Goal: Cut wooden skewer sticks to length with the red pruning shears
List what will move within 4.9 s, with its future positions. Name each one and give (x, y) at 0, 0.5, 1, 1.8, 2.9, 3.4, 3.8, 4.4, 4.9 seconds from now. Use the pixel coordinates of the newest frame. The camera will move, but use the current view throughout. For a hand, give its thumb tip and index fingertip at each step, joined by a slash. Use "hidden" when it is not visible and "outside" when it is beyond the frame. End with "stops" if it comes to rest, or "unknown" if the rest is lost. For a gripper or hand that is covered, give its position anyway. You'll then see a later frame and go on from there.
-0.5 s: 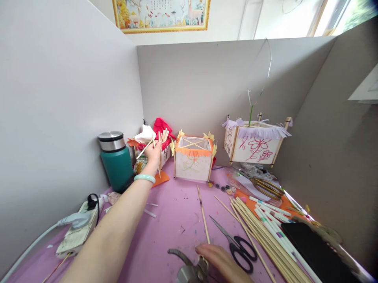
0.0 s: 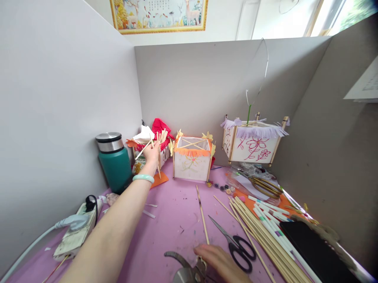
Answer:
red-handled pruning shears: hidden hidden (241, 257) (228, 264) (224, 263) (217, 263) (217, 256) (216, 251) (216, 246)
small bunch of wooden skewers: (158, 156) (158, 151) (165, 181) (170, 218) (172, 234) (174, 236) (174, 237) (173, 243) (174, 240)
left hand: (160, 142)/(159, 142) (159, 136)/(158, 133) (173, 150)/(175, 151) (190, 210)/(193, 203) (197, 224)/(196, 219) (197, 230)/(195, 228) (199, 231)/(196, 230) (200, 236)/(199, 240) (199, 235)/(200, 238)

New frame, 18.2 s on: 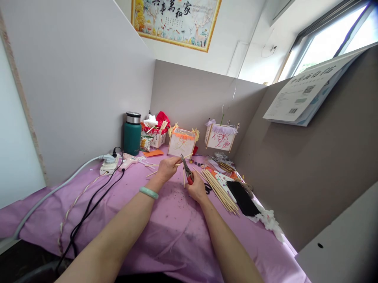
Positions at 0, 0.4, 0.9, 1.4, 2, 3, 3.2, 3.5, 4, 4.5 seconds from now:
red-handled pruning shears: (187, 171) (188, 171) (188, 171) (190, 172) (192, 172) (195, 173) (197, 172) (199, 172) (200, 173) (192, 172)
right hand: (188, 183)/(188, 178) (188, 184)/(188, 177) (189, 184)/(189, 179) (189, 184)/(187, 174) (191, 184)/(188, 170) (193, 185)/(186, 176) (197, 177)/(187, 176) (204, 171)/(194, 178) (201, 173)/(191, 174) (190, 182)/(192, 170)

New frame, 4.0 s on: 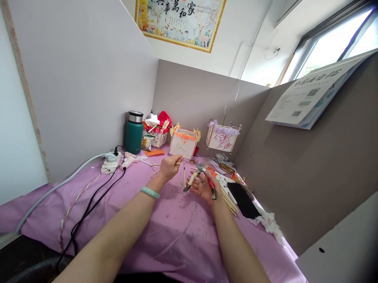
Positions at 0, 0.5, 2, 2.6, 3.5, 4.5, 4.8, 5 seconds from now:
red-handled pruning shears: (201, 174) (193, 173) (190, 174) (198, 172) (191, 173) stops
right hand: (203, 173)/(192, 174) (191, 183)/(194, 171) (192, 186)/(190, 174) stops

